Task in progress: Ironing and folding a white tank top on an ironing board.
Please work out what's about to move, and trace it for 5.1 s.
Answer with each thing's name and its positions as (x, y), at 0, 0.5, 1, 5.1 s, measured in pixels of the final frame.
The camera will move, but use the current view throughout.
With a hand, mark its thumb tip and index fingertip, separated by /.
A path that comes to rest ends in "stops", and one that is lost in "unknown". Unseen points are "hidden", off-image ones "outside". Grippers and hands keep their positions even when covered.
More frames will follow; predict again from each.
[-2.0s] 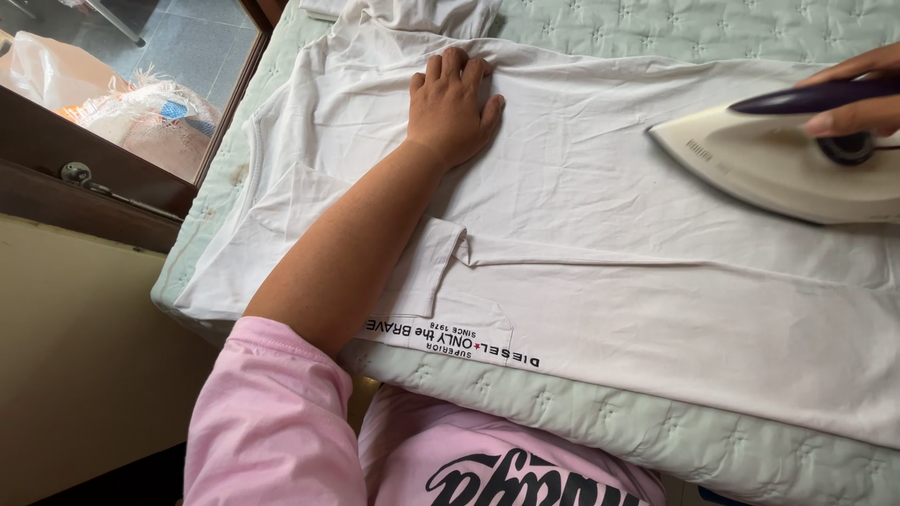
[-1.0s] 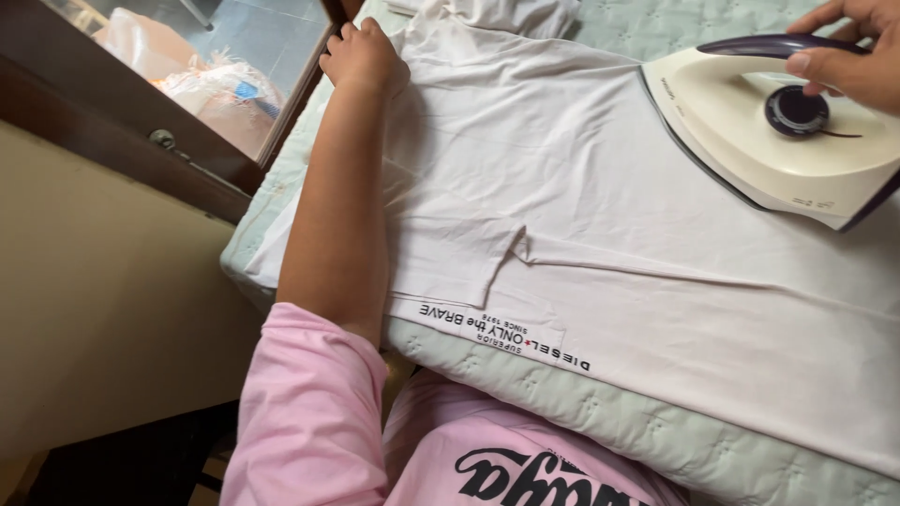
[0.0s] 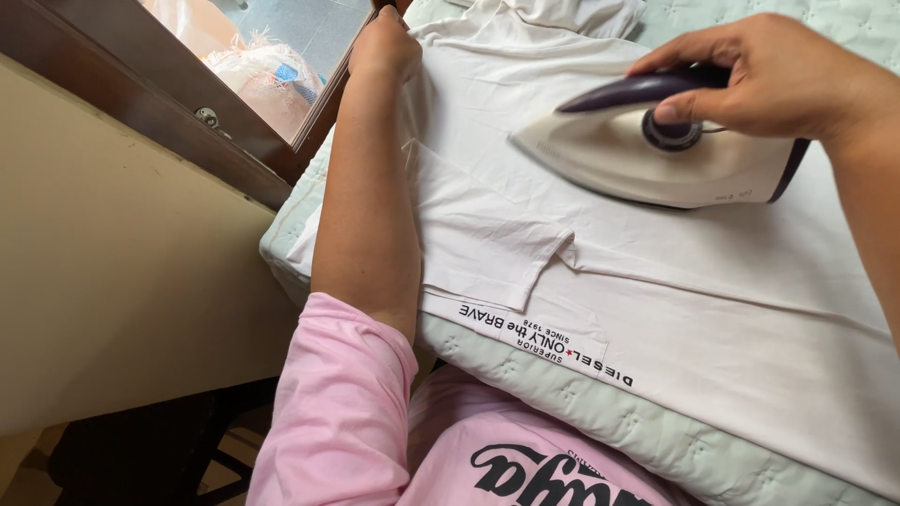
white and purple iron: (661, 143) (560, 125) (529, 104) hidden
white Diesel T-shirt: (633, 246) (633, 242) (632, 234) (667, 229)
left hand: (400, 43)/(401, 35) (403, 41)/(410, 37) (406, 3)/(410, 14) (425, 27)/(417, 26)
right hand: (661, 113)/(633, 71) (547, 88)/(527, 52) (526, 54)/(520, 14) unknown

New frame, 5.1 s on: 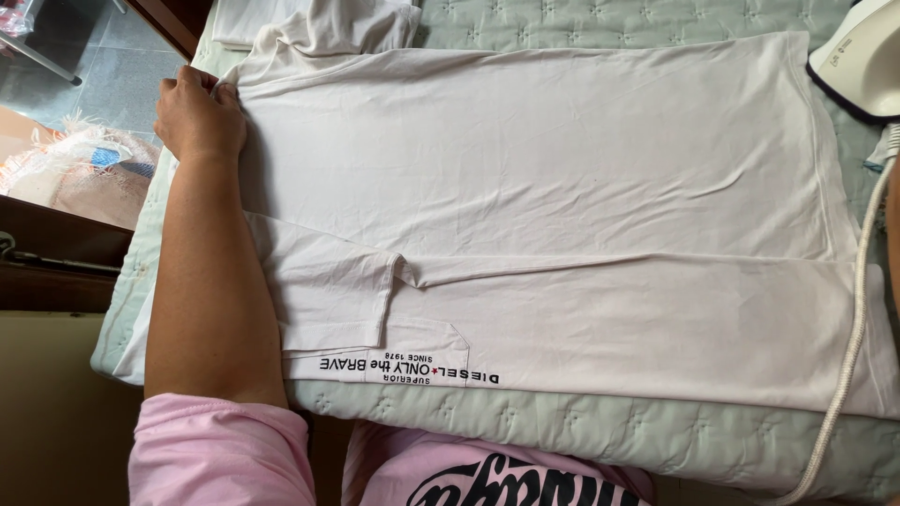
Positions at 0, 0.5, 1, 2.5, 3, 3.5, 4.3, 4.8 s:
white Diesel T-shirt: (520, 218) (522, 219) (519, 224) (503, 218) (493, 219) (483, 219) (480, 236) (502, 238)
left hand: (222, 86)/(213, 87) (225, 85)/(216, 87) (220, 92)/(211, 91) (215, 36)/(221, 30) unknown

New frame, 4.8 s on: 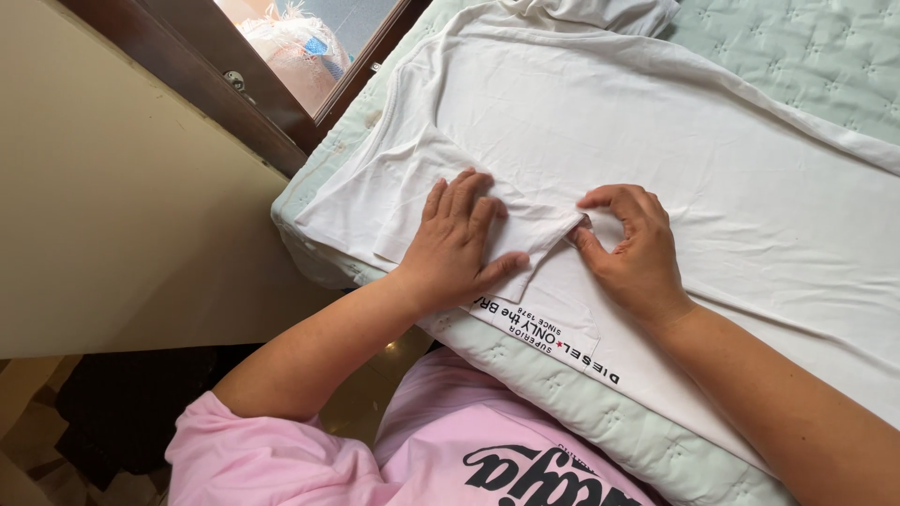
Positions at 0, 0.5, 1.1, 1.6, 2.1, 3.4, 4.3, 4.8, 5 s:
white Diesel T-shirt: (682, 246) (655, 239) (661, 232) (672, 248) (659, 246) (668, 288) (678, 301) (678, 308) (665, 310)
left hand: (532, 259)/(499, 217) (429, 102)/(431, 74) (409, 52)/(403, 48) (532, 124)/(518, 62) (548, 10)/outside (453, 67)/(444, 55) (420, 190)/(416, 178) (435, 237)/(413, 203) (403, 222)/(407, 205)
right hand: (572, 231)/(584, 212) (532, 279)/(525, 241) (543, 277)/(533, 238) (755, 259)/(772, 201) outside unknown

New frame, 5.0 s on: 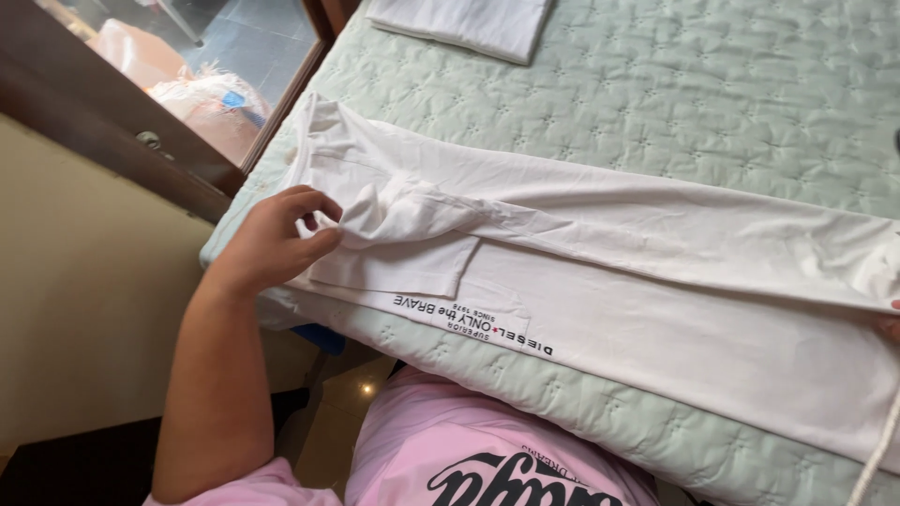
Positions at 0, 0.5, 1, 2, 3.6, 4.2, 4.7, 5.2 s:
white Diesel T-shirt: (584, 274) (570, 269) (569, 269) (577, 270) (581, 258) (600, 218) (597, 233) (597, 233)
left hand: (333, 236)/(335, 221) (473, 229)/(487, 193) (477, 254)/(493, 235) (523, 242)/(523, 250) (307, 87)/(303, 82) (310, 27)/(310, 23) (482, 100)/(486, 96) (546, 188)/(539, 126)

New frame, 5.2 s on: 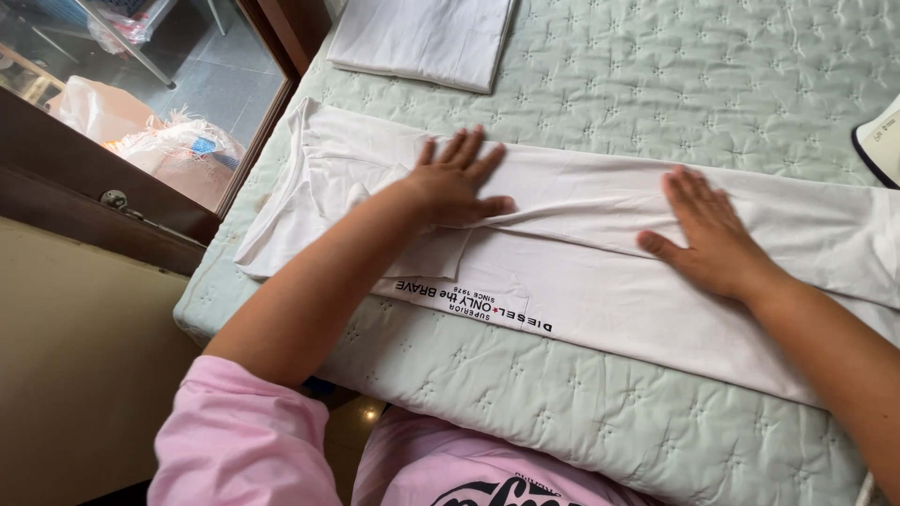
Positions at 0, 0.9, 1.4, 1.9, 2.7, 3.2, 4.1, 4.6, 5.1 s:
white Diesel T-shirt: (570, 246) (574, 239) (581, 256) (569, 241) (568, 236) (575, 237) (579, 223) stops
left hand: (514, 204)/(502, 144) (273, 113)/(280, 102) (306, 127)/(308, 111) (377, 238)/(363, 198) (382, 202)/(396, 177) (387, 239)/(408, 205) (344, 169)/(354, 174) (334, 188)/(355, 147) (347, 195)/(358, 134)
right hand: (645, 232)/(667, 174) (647, 211)/(675, 163) (495, 219)/(490, 175) (450, 243)/(439, 219) (448, 241)/(443, 223) (453, 226)/(454, 209) (460, 194)/(454, 179) (471, 200)/(463, 166) (464, 195)/(464, 153)

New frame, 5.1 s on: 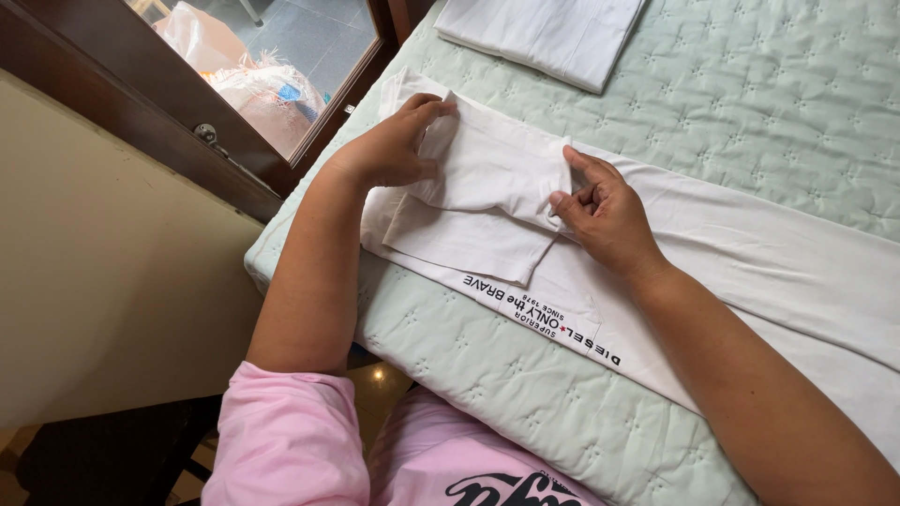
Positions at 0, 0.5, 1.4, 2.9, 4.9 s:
white Diesel T-shirt: (672, 260) (673, 264) (664, 262) (663, 281) (676, 325)
left hand: (431, 176)/(454, 114) (441, 163)/(451, 101) (475, 136)/(440, 90) (637, 259)/(634, 259) (708, 303)/(729, 263)
right hand: (554, 201)/(562, 155) (556, 201)/(552, 176) (553, 216)/(542, 199) outside outside

